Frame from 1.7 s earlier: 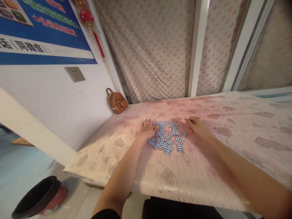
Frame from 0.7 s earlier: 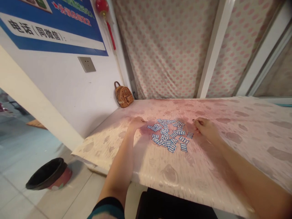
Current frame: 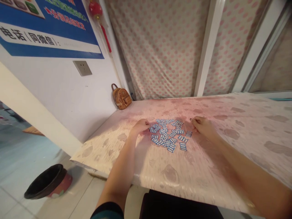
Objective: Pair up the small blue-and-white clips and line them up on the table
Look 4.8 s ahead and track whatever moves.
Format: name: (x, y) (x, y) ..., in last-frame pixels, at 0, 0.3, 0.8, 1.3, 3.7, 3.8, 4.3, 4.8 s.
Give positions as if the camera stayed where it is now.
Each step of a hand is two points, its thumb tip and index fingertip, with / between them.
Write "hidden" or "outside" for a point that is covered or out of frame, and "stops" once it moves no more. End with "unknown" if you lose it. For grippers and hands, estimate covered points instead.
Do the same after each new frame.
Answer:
blue-and-white striped clip bunch: (153, 130) (156, 128) (156, 127) (159, 124) (195, 116) (194, 115) (188, 113) (177, 116)
left hand: (151, 128)/(149, 128) (154, 133)/(151, 126) (155, 134)/(151, 131) (158, 125)/(156, 125) (197, 128)/(191, 134) (182, 122)/(179, 126) (179, 133)/(176, 131) (170, 123)/(169, 123)

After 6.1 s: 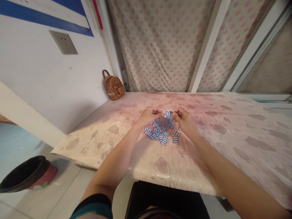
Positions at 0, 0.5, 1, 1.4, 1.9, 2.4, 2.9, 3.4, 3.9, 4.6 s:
blue-and-white striped clip bunch: (168, 114) (168, 114) (168, 114) (168, 113) (168, 113) (168, 114) (177, 109) (176, 110) (175, 110) (172, 111)
small blue-and-white striped clip: hidden hidden hidden hidden hidden hidden hidden (155, 116) (155, 116) (162, 116)
left hand: (166, 116)/(164, 116) (168, 115)/(164, 116) (168, 115)/(166, 116) (168, 114)/(165, 115) (166, 113)/(166, 115) (165, 113)/(165, 115) (153, 116)/(154, 117) (156, 120)/(158, 117) (158, 120)/(158, 118) (160, 113)/(160, 113)
right hand: (172, 113)/(173, 116) (171, 113)/(173, 115) (171, 114)/(174, 118) (171, 114)/(172, 116) (172, 114)/(172, 117) (169, 114)/(171, 118) (178, 108)/(180, 113) (177, 110)/(178, 115) (177, 111)/(178, 115) (175, 113)/(177, 115)

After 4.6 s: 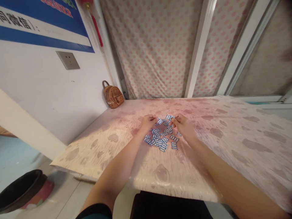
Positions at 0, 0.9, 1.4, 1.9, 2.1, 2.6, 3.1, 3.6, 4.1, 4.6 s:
blue-and-white striped clip bunch: (169, 117) (167, 120) (166, 118) (169, 121) (168, 120) (168, 119) (162, 116) (154, 112) (156, 114) (158, 115)
left hand: (158, 119)/(158, 120) (167, 118)/(166, 119) (166, 118)/(166, 119) (167, 119)/(167, 119) (166, 119)/(167, 119) (165, 118)/(167, 121) (158, 116)/(160, 118) (150, 113)/(152, 114) (152, 114)/(154, 116) (153, 115)/(155, 116)
right hand: (172, 119)/(174, 121) (169, 121)/(172, 122) (169, 118)/(172, 120) (170, 117)/(170, 121) (168, 118)/(171, 122) (168, 118)/(171, 122) (174, 119)/(172, 120) (176, 123)/(171, 121) (170, 127)/(173, 127) (173, 125)/(171, 124)

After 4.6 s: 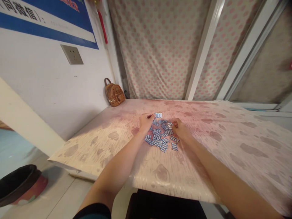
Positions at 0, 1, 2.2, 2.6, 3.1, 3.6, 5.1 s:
blue-and-white striped clip bunch: (159, 116) (168, 121) (168, 119) (168, 120) (168, 120) (167, 120) (159, 118)
left hand: (154, 115)/(156, 117) (165, 119)/(166, 121) (164, 119)/(166, 120) (164, 118)/(166, 120) (165, 118)/(166, 119) (163, 118)/(165, 119) (155, 117)/(156, 117)
right hand: (173, 126)/(171, 125) (172, 120)/(173, 123) (169, 122)/(169, 115) (168, 123)/(166, 117) (168, 123)/(167, 117) (171, 120)/(171, 124) (169, 126)/(169, 127)

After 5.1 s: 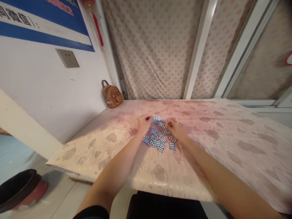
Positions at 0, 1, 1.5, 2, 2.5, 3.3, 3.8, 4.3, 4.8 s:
blue-and-white striped clip bunch: (156, 118) (158, 120) (162, 122) (161, 123) (163, 123) (164, 119) (164, 120) (165, 121) (166, 122)
left hand: (152, 117)/(154, 117) (154, 118)/(156, 118) (158, 121)/(159, 121) (157, 122)/(158, 123) (158, 123)/(160, 124) (155, 120)/(157, 120) (160, 119)/(161, 120) (161, 120)/(162, 120) (163, 120)/(164, 120)
right hand: (166, 125)/(167, 127) (168, 126)/(167, 126) (169, 125)/(166, 122) (168, 124)/(167, 123) (166, 125)/(167, 125) (169, 121)/(169, 122) (168, 121)/(169, 123) (167, 121)/(169, 123) (167, 118)/(167, 122)

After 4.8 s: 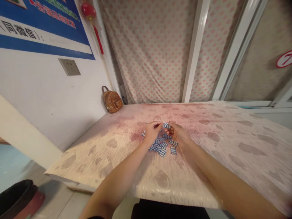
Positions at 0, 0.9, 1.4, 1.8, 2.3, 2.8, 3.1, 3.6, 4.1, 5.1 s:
blue-and-white striped clip bunch: (167, 126) (165, 124) (158, 121) (152, 117) (147, 115) (148, 115) (149, 115) (149, 117) (159, 123) (162, 125)
left hand: (163, 124)/(164, 124) (161, 122)/(163, 125) (154, 121)/(156, 121) (148, 117)/(149, 118) (143, 116)/(145, 116) (144, 116)/(146, 116) (145, 115)/(146, 115) (146, 117)/(147, 117) (154, 122)/(156, 122) (158, 123)/(160, 124)
right hand: (167, 122)/(167, 126) (165, 125)/(166, 128) (173, 125)/(171, 124) (176, 128)/(170, 126) (170, 129)/(167, 129) (166, 131)/(160, 132) (162, 137)/(155, 137) (164, 134)/(158, 135) (168, 124)/(163, 124) (169, 124)/(164, 124)

